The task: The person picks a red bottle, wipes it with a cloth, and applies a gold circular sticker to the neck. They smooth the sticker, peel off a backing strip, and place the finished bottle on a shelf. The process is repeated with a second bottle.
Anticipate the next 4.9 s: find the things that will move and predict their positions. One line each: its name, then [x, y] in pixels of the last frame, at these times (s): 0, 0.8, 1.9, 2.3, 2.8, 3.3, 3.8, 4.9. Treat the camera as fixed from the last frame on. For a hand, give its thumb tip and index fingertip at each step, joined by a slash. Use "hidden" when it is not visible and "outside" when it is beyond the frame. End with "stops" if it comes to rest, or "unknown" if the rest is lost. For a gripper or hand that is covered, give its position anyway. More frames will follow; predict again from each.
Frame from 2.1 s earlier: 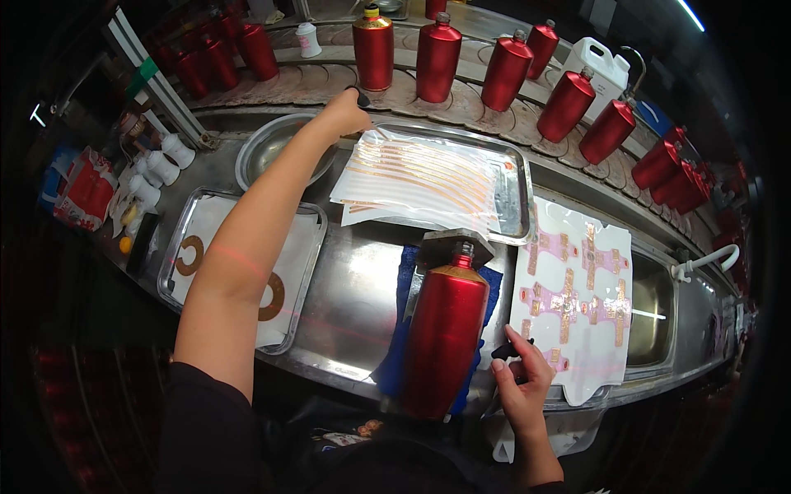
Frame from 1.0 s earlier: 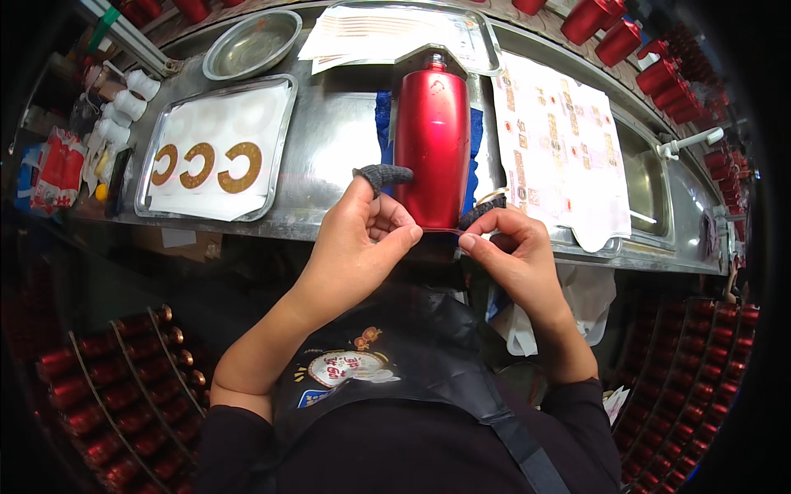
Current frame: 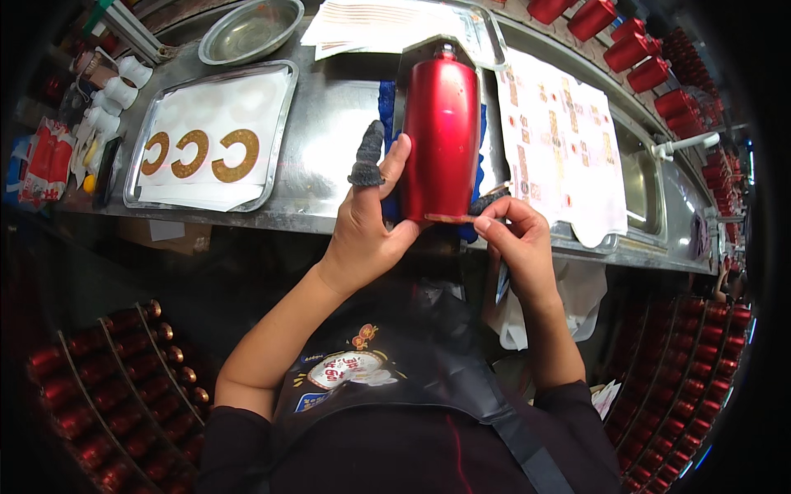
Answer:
left hand: [421, 218]/[402, 140] [426, 211]/[367, 131] [426, 212]/[367, 134] [426, 211]/[373, 139] [426, 247]/[406, 188] [404, 253]/[401, 222] [403, 250]/[419, 219] [396, 250]/[399, 212]

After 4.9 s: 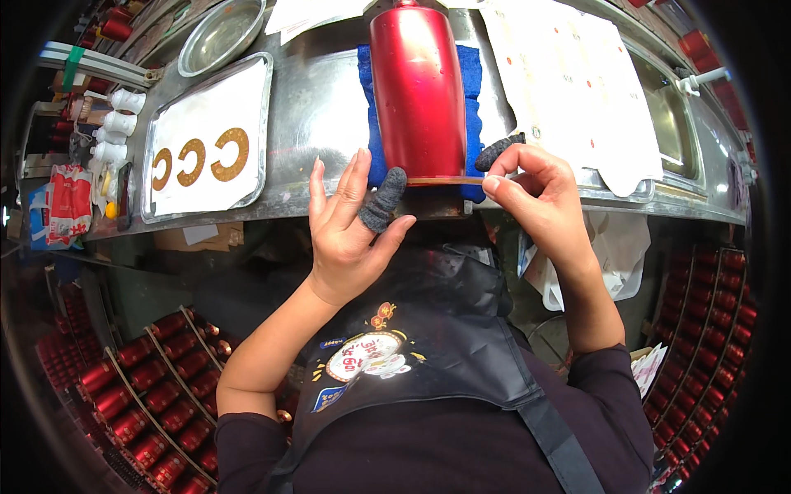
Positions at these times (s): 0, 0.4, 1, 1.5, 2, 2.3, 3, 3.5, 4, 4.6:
thin gold strip decal: [444, 180] [435, 179] [434, 183] [440, 182] [463, 177] [432, 182] [428, 182] [431, 184] [442, 181] [439, 181]
left hand: [400, 219]/[392, 178] [409, 208]/[427, 179] [411, 212]/[392, 155] [406, 219]/[405, 180] [432, 191]/[444, 151] [414, 209]/[395, 161] [417, 203]/[438, 178] [404, 212]/[383, 166] [403, 215]/[402, 184] [431, 184]/[428, 132]
right hand: [485, 183]/[493, 188] [478, 179]/[484, 182] [474, 184]/[484, 188] [486, 181]/[494, 185] [476, 179]/[482, 183] [475, 181]/[484, 185] [476, 176]/[481, 180] [475, 179]/[485, 185] [486, 174]/[495, 179] [469, 174]/[475, 180]

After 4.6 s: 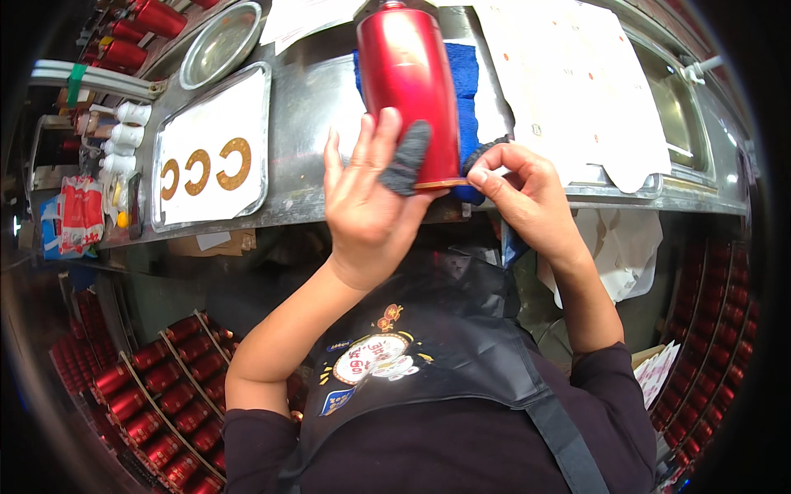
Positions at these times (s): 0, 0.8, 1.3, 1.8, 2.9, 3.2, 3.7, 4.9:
thin gold strip decal: [439, 184] [439, 183] [435, 184] [435, 186] [428, 189] [436, 186] [436, 187] [423, 189]
left hand: [432, 187]/[424, 135] [407, 217]/[405, 193] [427, 190]/[419, 144] [401, 217]/[393, 192] [405, 226]/[392, 195] [404, 228]/[389, 199] [403, 225]/[393, 197] [400, 220]/[392, 187]
right hand: [470, 175]/[476, 181] [477, 185]/[488, 185] [463, 183]/[471, 186] [473, 185]/[481, 188] [418, 194]/[462, 145] [414, 186]/[461, 145] [408, 183]/[462, 140] [445, 177]/[460, 147]

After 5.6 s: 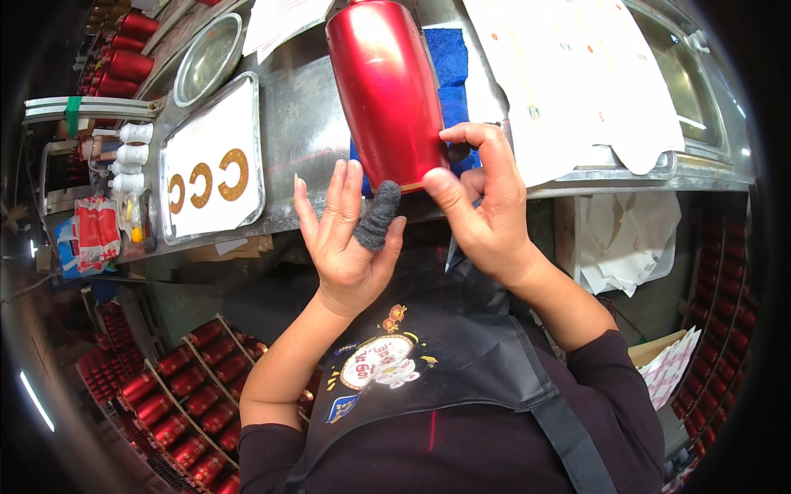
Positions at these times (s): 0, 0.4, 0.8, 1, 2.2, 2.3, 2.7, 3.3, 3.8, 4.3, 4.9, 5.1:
red bottle: [387, 95] [384, 95] [384, 97] [385, 93] [399, 86] [399, 85] [398, 84] [392, 77] [400, 86] [405, 81] [401, 90] [401, 95]
dark blue scraper card: [454, 253] [456, 248] [450, 253] [454, 247] [480, 217] [470, 224] [470, 244] [469, 270] [470, 270] [484, 225] [587, 162] [608, 148]
left hand: [397, 218]/[387, 195] [391, 218]/[384, 193] [391, 218]/[384, 192] [394, 213]/[401, 182] [413, 177]/[384, 120] [416, 177]/[386, 119] [399, 177]/[354, 117] [441, 159]/[425, 97] [426, 174]/[356, 101] [430, 175]/[397, 119] [421, 176]/[361, 116] [414, 180]/[355, 120]
right hand: [433, 172]/[448, 137] [439, 161]/[443, 133] [427, 171]/[444, 135] [444, 163]/[443, 131] [464, 210]/[458, 190] [459, 214]/[449, 198] [433, 215]/[397, 204] [471, 204]/[464, 188] [468, 205]/[462, 190] [472, 204]/[459, 191] [450, 216]/[437, 204] [604, 79]/[601, 68]

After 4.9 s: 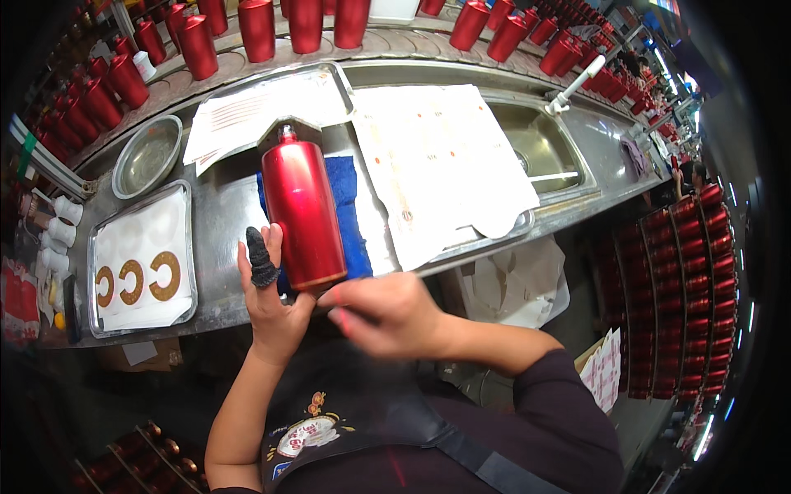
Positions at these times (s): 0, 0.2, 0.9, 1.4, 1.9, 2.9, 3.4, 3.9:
red bottle: [303, 211] [303, 215] [304, 229] [304, 224] [289, 233] [300, 209] stops
thin gold strip decal: [320, 282] [321, 284] [325, 297] [324, 291] [320, 299] [320, 281] stops
gold-lettered label decal: [442, 128] [442, 128] [457, 105] [447, 98] [525, 153] [444, 128] [297, 214] [295, 205]
dark blue scraper card: [450, 243] [468, 228] [487, 127] [509, 116] [548, 175] [532, 163] [405, 179] hidden
left hand: [320, 279]/[276, 232] [315, 283]/[270, 235] [321, 297]/[268, 247] [317, 293]/[270, 242] [307, 299]/[257, 252] [269, 225]/[253, 183] [299, 259]/[270, 212] [288, 258]/[266, 234]
right hand: [347, 303]/[336, 294] [459, 176]/[457, 168] [484, 96]/[489, 98] [487, 71]/[489, 75] [539, 156]/[543, 160] [491, 100]/[490, 95] [328, 148]/[330, 146] [335, 196]/[341, 163]

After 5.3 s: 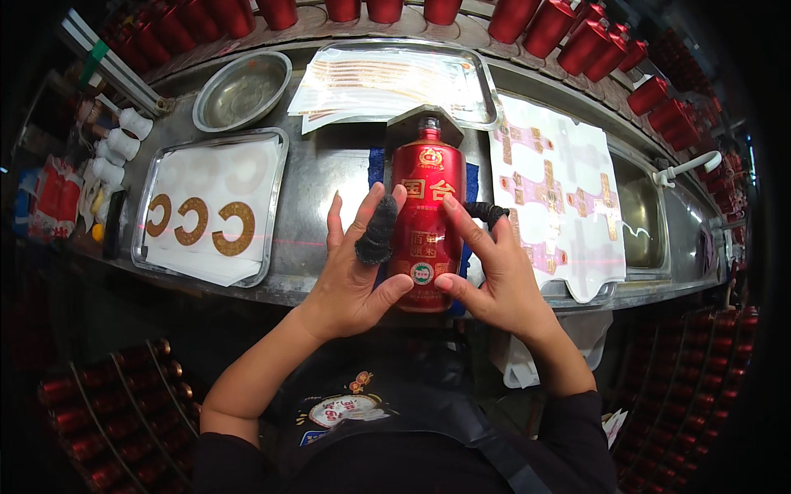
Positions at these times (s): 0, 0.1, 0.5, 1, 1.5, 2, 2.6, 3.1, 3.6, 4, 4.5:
left hand: [417, 284]/[409, 202] [410, 287]/[399, 205] [408, 274]/[391, 198] [402, 267]/[376, 200] [410, 279]/[376, 203] [411, 269]/[400, 185] [418, 273]/[416, 193] [411, 259]/[382, 177] [393, 251]/[366, 174] [424, 279]/[420, 202] [421, 282]/[414, 198]
right hand: [436, 285]/[447, 201] [435, 294]/[442, 212] [437, 272]/[447, 183] [428, 266]/[443, 171] [430, 270]/[448, 176] [444, 272]/[452, 193] [440, 283]/[449, 197] [451, 275]/[464, 190] [455, 263]/[465, 190] [440, 272]/[449, 199] [435, 278]/[448, 195]

